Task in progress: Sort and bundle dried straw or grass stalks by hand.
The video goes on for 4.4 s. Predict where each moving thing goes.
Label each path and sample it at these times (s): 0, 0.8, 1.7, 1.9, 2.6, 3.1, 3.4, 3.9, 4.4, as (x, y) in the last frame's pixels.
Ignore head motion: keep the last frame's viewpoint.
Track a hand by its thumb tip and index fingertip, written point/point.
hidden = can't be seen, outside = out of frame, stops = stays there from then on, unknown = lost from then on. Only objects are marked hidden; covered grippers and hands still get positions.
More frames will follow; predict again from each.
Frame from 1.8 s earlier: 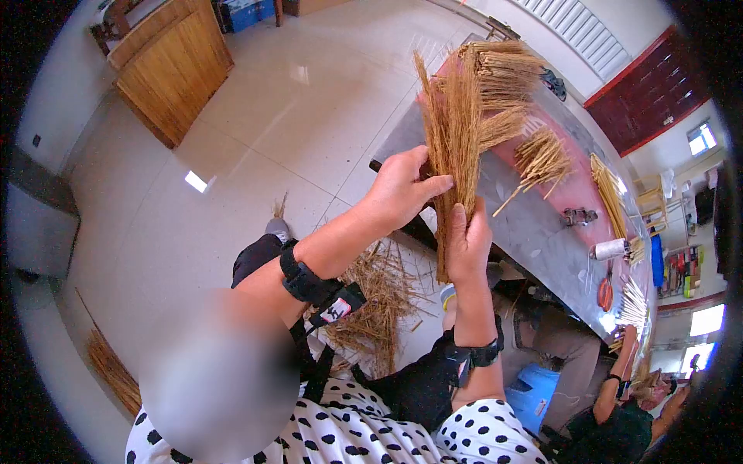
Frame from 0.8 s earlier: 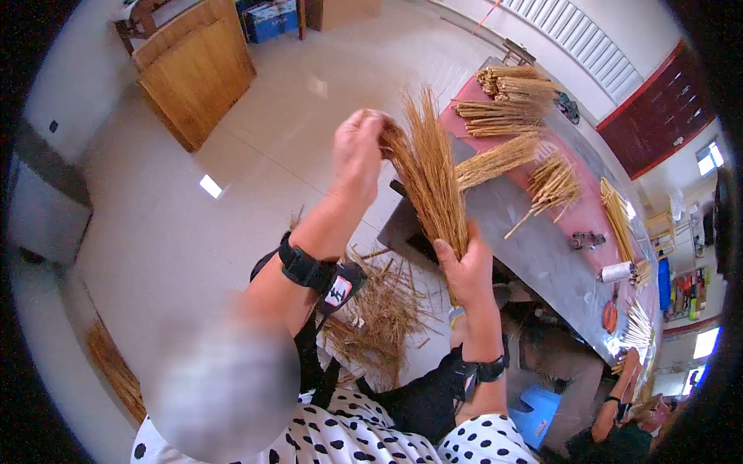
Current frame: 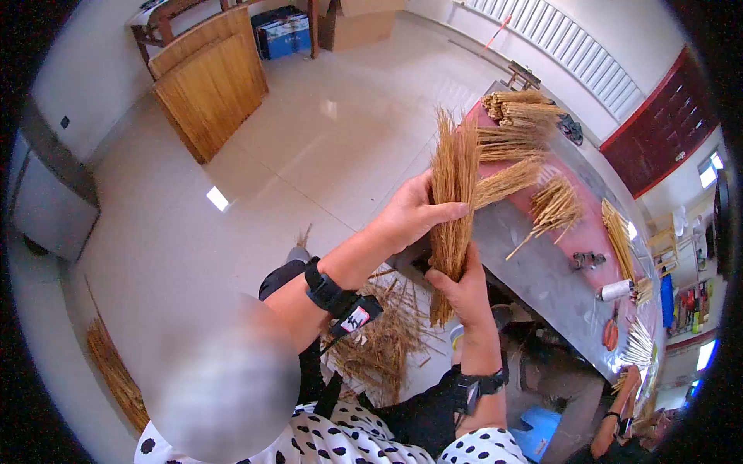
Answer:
bundle of dried straw stalks: (452, 218) (461, 232) stops
left hand: (468, 205)/(468, 185) (417, 149)/(432, 151) (466, 223)/(472, 214) (468, 222)/(471, 212) (463, 226)/(470, 212) (470, 219)/(472, 208) (470, 226)/(471, 208) (465, 226)/(473, 208) (475, 230)/(474, 202)
right hand: (430, 269)/(452, 238) (445, 277)/(440, 256) (472, 248)/(457, 242) (467, 248)/(456, 240) (474, 247)/(461, 234) (465, 247)/(466, 242) (466, 248)/(462, 242) stops

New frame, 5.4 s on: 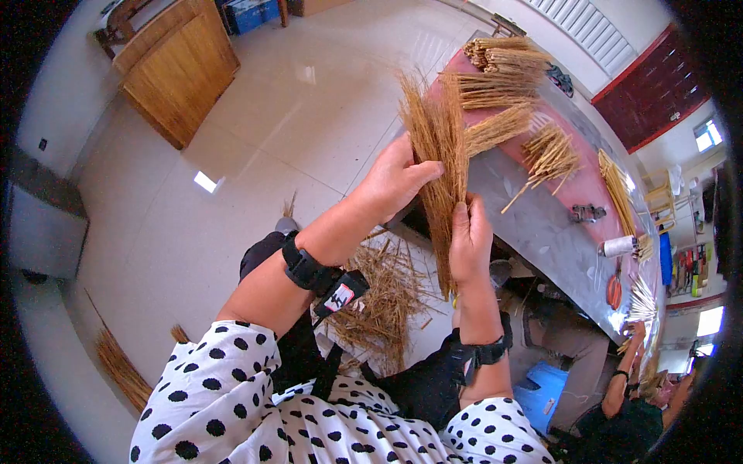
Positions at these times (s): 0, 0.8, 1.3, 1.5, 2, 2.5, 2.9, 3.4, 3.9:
bundle of dried straw stalks: (443, 183) (445, 185) (441, 187) (429, 188) (435, 190) (420, 192) (444, 191) (426, 191) (418, 195)
left hand: (443, 168)/(451, 142) (448, 173)/(451, 151) (450, 167)/(450, 143) (426, 138)/(428, 125) (352, 82)/(372, 85) (402, 113)/(406, 112) (331, 78)/(351, 74) (407, 117)/(412, 112) (347, 87)/(356, 82)
right hand: (460, 200)/(454, 198) (458, 202)/(451, 188) (454, 203)/(449, 194) (445, 207)/(446, 200) (455, 208)/(452, 202) (444, 210)/(443, 204) (462, 209)/(457, 208) (449, 210)/(448, 206) (444, 213)/(443, 211)

